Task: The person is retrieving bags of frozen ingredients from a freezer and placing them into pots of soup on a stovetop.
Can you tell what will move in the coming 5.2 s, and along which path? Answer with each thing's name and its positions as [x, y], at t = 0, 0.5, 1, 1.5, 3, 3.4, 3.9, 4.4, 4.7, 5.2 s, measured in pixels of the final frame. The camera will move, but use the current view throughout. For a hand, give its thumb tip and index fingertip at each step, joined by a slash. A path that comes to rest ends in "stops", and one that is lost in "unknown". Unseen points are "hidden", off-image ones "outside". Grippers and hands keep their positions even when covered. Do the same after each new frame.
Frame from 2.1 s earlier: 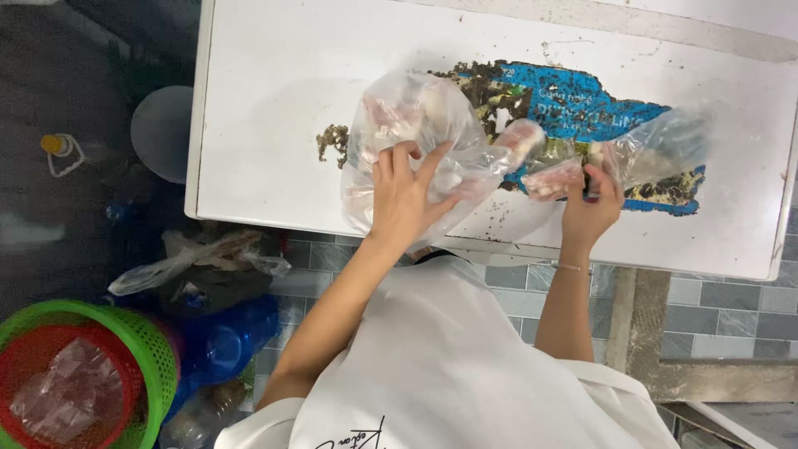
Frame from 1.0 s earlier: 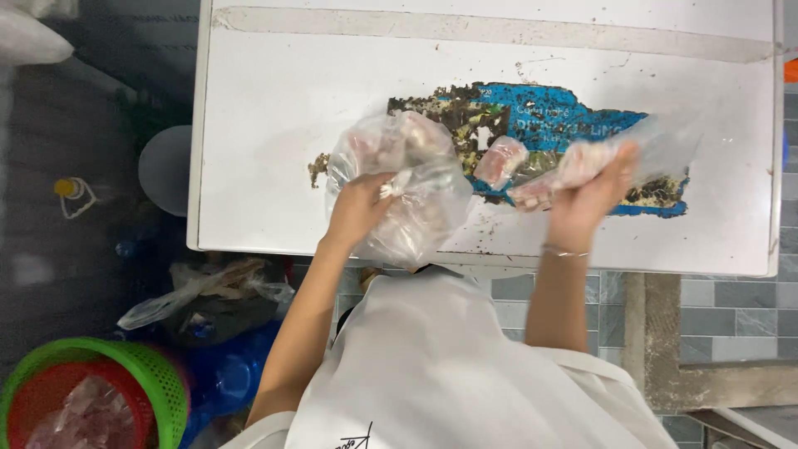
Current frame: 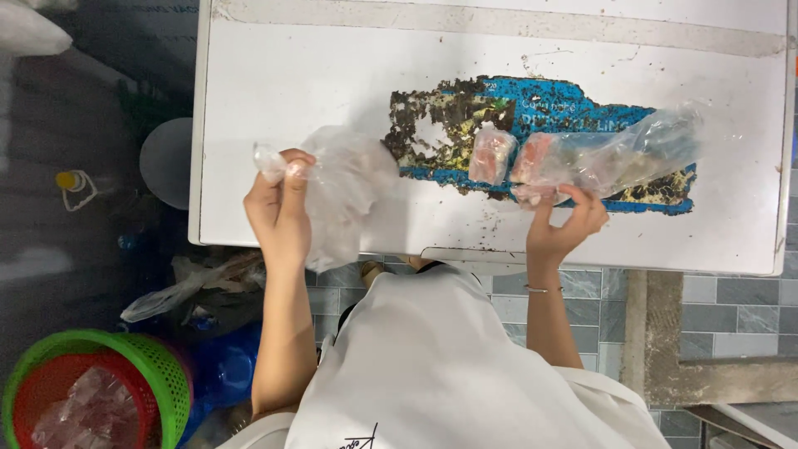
large knotted bag of frozen meat: [339, 190] [335, 204] [390, 164] [403, 143] [413, 151] [433, 159] [584, 358] outside outside outside
long clear plastic portion bag: [617, 152] [615, 157] [631, 153] [658, 160] [534, 203] [609, 295] outside outside outside outside
small clear plastic portion bag: [491, 155] [502, 169] [502, 176] hidden hidden hidden hidden hidden hidden hidden
left hand: [301, 165]/[310, 162] [286, 182]/[296, 181] [379, 107]/[389, 97] [493, 195]/[530, 173] [433, 159]/[407, 111] [448, 177]/[457, 156] [657, 360]/[690, 389] outside outside outside
right hand: [543, 194]/[558, 187] [487, 188]/[503, 159] [574, 152]/[586, 159] [667, 157]/[683, 151] [566, 182]/[545, 165] [578, 244]/[561, 228] outside outside outside outside

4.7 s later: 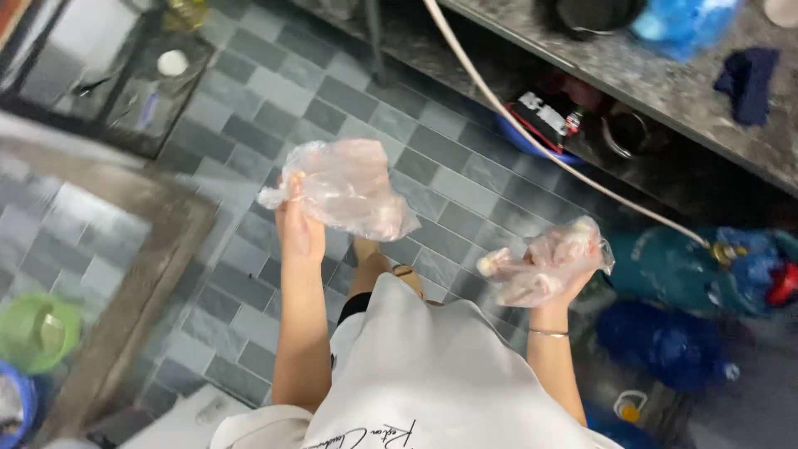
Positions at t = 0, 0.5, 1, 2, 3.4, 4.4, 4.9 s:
large knotted bag of frozen meat: [347, 190] [385, 68] outside outside [316, 49] outside outside
long clear plastic portion bag: [555, 262] [565, 78] outside outside stops
left hand: [295, 179]/[302, 163] [380, 19]/[381, 14] outside outside [359, 333]/[353, 334] outside outside
right hand: [596, 234]/[574, 252] [612, 84]/[596, 68] outside outside [342, 5]/[338, 18] outside outside

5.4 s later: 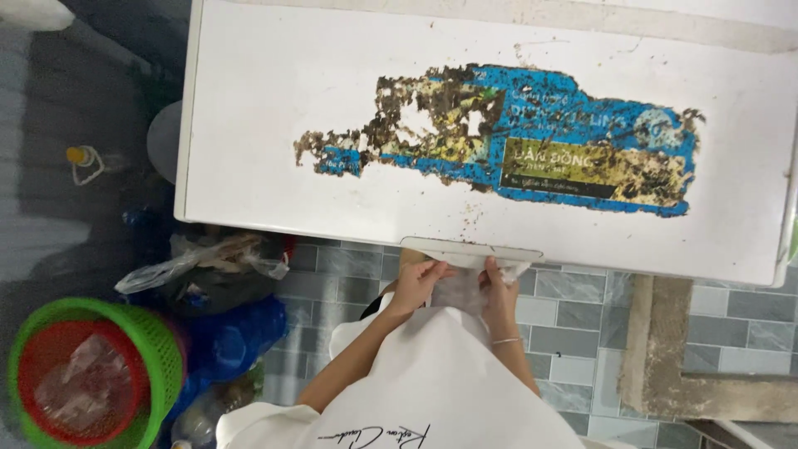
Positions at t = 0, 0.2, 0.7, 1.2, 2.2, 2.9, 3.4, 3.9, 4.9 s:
large knotted bag of frozen meat: [461, 287] [470, 293] [558, 314] [627, 227] [626, 200] hidden hidden hidden hidden
left hand: [441, 262]/[448, 260] [440, 265]/[445, 268] [453, 290]/[452, 276] [437, 270]/[440, 257] [546, 346]/[554, 333] unknown
right hand: [492, 256]/[492, 260] [485, 265]/[485, 282] [624, 282]/[619, 297] [664, 225]/[688, 220] [676, 325]/[681, 323] outside outside outside outside

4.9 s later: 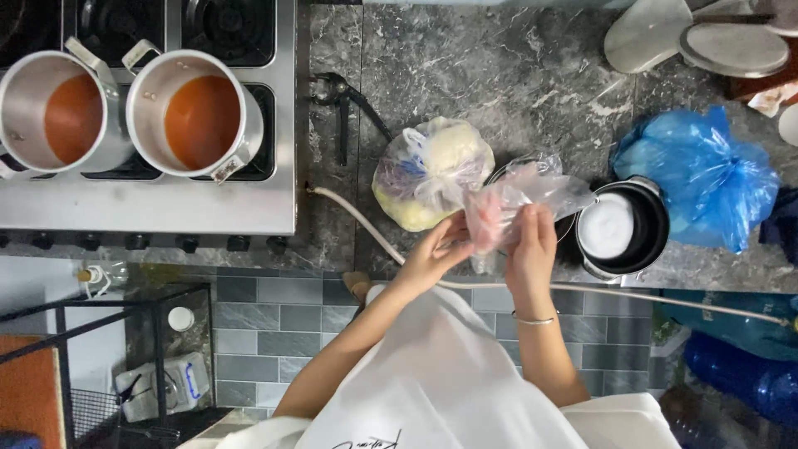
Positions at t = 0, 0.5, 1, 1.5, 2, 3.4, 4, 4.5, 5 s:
long clear plastic portion bag: [524, 206] [526, 203] [530, 191] [589, 193] [568, 205] [255, 178] [208, 245] [345, 240] [496, 94]
small clear plastic portion bag: hidden [473, 246] [492, 213] stops
frozen meat portion: hidden hidden hidden hidden hidden [338, 172] [210, 134] stops
left hand: [468, 250]/[465, 217] [447, 253]/[449, 234] [421, 255]/[424, 239] [444, 257]/[452, 248] [432, 256]/[442, 247] [144, 185]/[148, 172] [158, 300]/[167, 285] [285, 248]/[301, 239] [327, 245]/[336, 236]
right hand: [534, 211]/[524, 213] [475, 246]/[480, 228] [533, 211]/[552, 201] [564, 217]/[562, 217] [556, 219]/[551, 218] [343, 150]/[324, 159] [188, 134]/[188, 117] [363, 234]/[368, 210] [528, 152]/[530, 148]

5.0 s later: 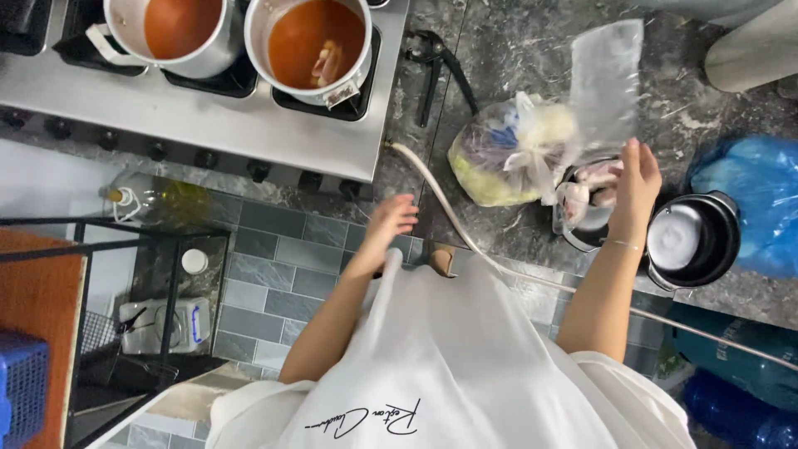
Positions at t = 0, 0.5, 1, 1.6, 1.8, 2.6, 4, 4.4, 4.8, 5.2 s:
long clear plastic portion bag: [606, 85] [583, 101] stops
small clear plastic portion bag: [571, 203] [572, 201] [576, 207] [519, 220] [498, 208] [413, 116] [466, 101] [429, 115] stops
small clear plastic portion bag: [623, 194] [623, 194] [623, 194] [623, 194] [623, 194] [623, 194] [606, 194] [606, 194] [607, 195] [507, 191]
frozen meat portion: hidden hidden hidden hidden hidden [463, 149] [339, 58] stops
left hand: [404, 204]/[410, 198] [365, 204]/[369, 201] [479, 218]/[485, 216] [498, 192]/[508, 199] [477, 181]/[486, 176] [356, 99]/[360, 88] [443, 117]/[440, 111] [421, 173]/[407, 166] [480, 192]/[478, 178] [507, 199]/[504, 171]
right hand: [634, 146]/[632, 144] [572, 205]/[580, 203] [579, 217]/[590, 209] [550, 223]/[549, 216] [556, 216]/[532, 196] [483, 128]/[469, 129] [620, 156]/[625, 150] [571, 205]/[610, 178] [595, 213]/[611, 208] [511, 211]/[503, 210]

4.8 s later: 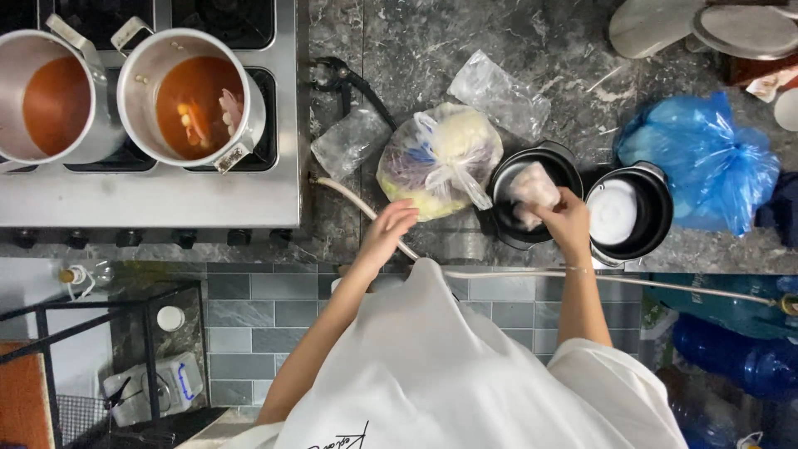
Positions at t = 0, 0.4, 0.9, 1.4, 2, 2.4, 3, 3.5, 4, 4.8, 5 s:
small clear plastic portion bag: [534, 191] [422, 220] [396, 229] [401, 227] [376, 227] [357, 207] [342, 164] hidden hidden [340, 149] [340, 149]
frozen meat portion: hidden hidden hidden hidden hidden hidden [438, 147] [2, 93] [73, 103] stops
left hand: [408, 216]/[407, 200] [427, 225]/[424, 193] [395, 240]/[388, 205] [388, 229]/[395, 214] [330, 198]/[340, 181] [351, 169]/[355, 163] [319, 190]/[334, 185] [296, 248]/[314, 236] [249, 264]/[270, 258] [397, 246]/[406, 243] [412, 237]/[421, 235]
right hand: [528, 210]/[544, 199] [436, 234]/[431, 232] [432, 206]/[428, 210] [456, 182]/[446, 187] [444, 189]/[411, 179] [417, 187]/[375, 184] [452, 142]/[434, 137] [11, 100]/[7, 67] [18, 48]/[25, 41] [502, 198]/[536, 199] [515, 200]/[521, 202]

